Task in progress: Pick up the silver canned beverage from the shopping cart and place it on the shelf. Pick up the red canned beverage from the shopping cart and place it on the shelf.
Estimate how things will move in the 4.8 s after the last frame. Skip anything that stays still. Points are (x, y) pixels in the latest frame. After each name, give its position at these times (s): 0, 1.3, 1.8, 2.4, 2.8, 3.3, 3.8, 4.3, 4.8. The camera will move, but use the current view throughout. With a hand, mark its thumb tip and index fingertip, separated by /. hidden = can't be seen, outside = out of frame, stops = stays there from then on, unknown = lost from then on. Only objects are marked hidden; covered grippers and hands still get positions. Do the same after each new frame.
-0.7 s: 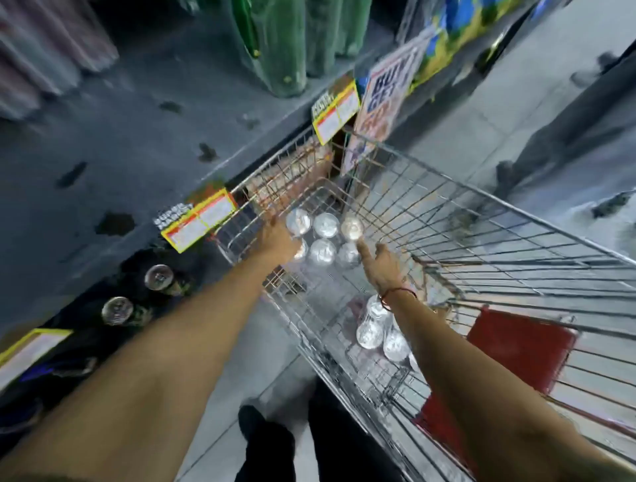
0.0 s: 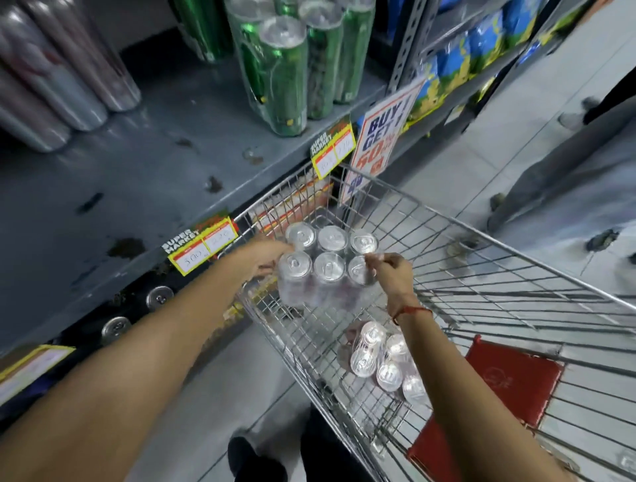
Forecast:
six-pack of silver Diet Coke cans: (327, 263) (126, 151) (112, 146) (106, 147) stops
six-pack of red Coca-Cola cans: (386, 361) (386, 361) (386, 361) (393, 365) (397, 363) (383, 314) (159, 323) outside outside
left hand: (300, 250)/(291, 250) (14, 126)/outside (34, 155)/outside (355, 327)/(343, 328) (373, 353)/(361, 343) (352, 275)/(336, 277) (136, 232)/(116, 246) outside outside
right hand: (366, 253)/(370, 258) (143, 73)/(159, 94) (246, 124)/(260, 132) (416, 371)/(440, 380) (413, 359)/(419, 382) (405, 292)/(428, 320) (263, 223)/(307, 236) outside outside

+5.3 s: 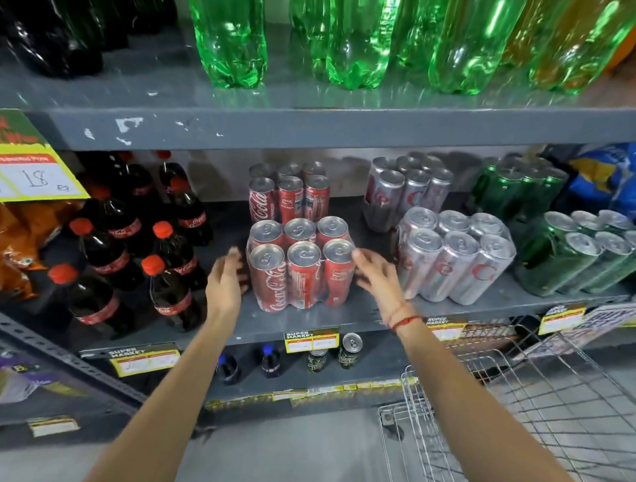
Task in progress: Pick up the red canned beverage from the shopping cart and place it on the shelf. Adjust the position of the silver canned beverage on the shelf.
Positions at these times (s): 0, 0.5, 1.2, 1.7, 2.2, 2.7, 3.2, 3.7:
left hand: (238, 252)/(245, 256) (282, 318)/(260, 291) (279, 323)/(258, 294) (281, 324)/(260, 297) (403, 321)/(395, 300) (417, 303)/(393, 269) (419, 308)/(394, 271) (422, 310)/(396, 276)
right hand: (348, 256)/(351, 254) (327, 318)/(344, 280) (327, 320)/(345, 286) (329, 320)/(343, 288) (459, 306)/(485, 294) (459, 301)/(473, 278) (460, 305)/(477, 277) (459, 307)/(475, 279)

